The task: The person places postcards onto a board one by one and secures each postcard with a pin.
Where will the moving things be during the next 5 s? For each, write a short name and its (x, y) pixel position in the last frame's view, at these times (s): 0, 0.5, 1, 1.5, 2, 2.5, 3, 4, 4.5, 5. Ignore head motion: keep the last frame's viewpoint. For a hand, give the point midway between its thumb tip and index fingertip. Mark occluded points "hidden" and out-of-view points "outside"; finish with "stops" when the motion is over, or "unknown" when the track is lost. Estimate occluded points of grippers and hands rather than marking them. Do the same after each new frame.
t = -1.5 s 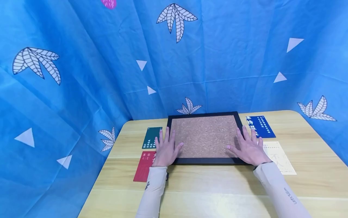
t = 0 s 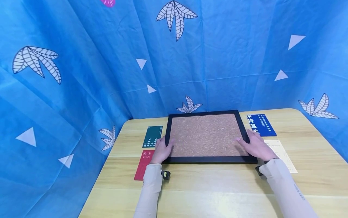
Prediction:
black-framed cork board: (207, 135) (207, 135) (207, 135) (208, 136) (207, 138) (207, 141) (208, 144) (209, 150) (209, 150) (211, 152)
left hand: (167, 138) (164, 142) (164, 143) (164, 144) (165, 147) (165, 150) (166, 155) (165, 160) stops
right hand: (241, 134) (242, 141) (245, 144) (246, 144) (247, 146) (248, 150) (249, 152) (253, 157) (254, 157) (257, 160)

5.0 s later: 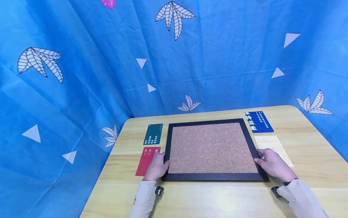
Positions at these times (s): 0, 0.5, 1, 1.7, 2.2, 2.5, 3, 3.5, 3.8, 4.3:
left hand: (167, 158) (165, 153) (165, 146) (165, 149) stops
right hand: (255, 155) (254, 155) (255, 154) (254, 155) (260, 140) (267, 126) (270, 119) (271, 122) (269, 124) (267, 128)

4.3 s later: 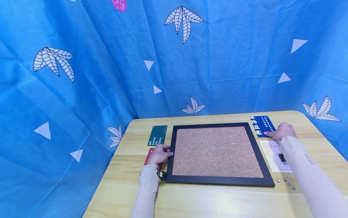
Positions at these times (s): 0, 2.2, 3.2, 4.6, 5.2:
blue postcard with white characters: (264, 127) hidden (246, 122) (215, 129) (206, 132)

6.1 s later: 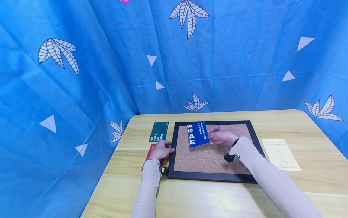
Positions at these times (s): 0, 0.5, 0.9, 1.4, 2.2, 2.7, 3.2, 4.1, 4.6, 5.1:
blue postcard with white characters: (198, 134) (196, 138) (194, 138) (192, 138) stops
right hand: (206, 136) (203, 139) (201, 140) (198, 141) (197, 140) (197, 140) (196, 141) (196, 141) stops

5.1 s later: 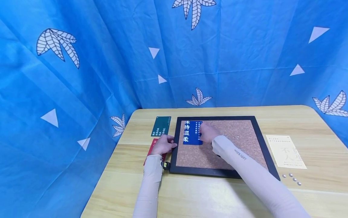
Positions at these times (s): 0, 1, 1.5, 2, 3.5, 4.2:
left hand: (174, 142) (173, 135) (180, 131) (185, 137) stops
right hand: (199, 139) (199, 138) (198, 138) (199, 138) (214, 134) (249, 138)

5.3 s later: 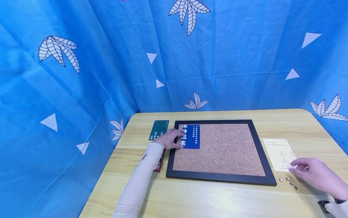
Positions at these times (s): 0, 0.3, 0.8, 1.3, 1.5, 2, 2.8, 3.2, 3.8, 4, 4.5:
silver thumbtack: (291, 183) (291, 183) (291, 183) hidden hidden hidden (290, 177) (287, 176) (286, 174) (285, 172) (281, 164)
right hand: (288, 168) (292, 175) (292, 183) (286, 183) (286, 183) (288, 180) (289, 176) (284, 176) (284, 175) (284, 173) (279, 165)

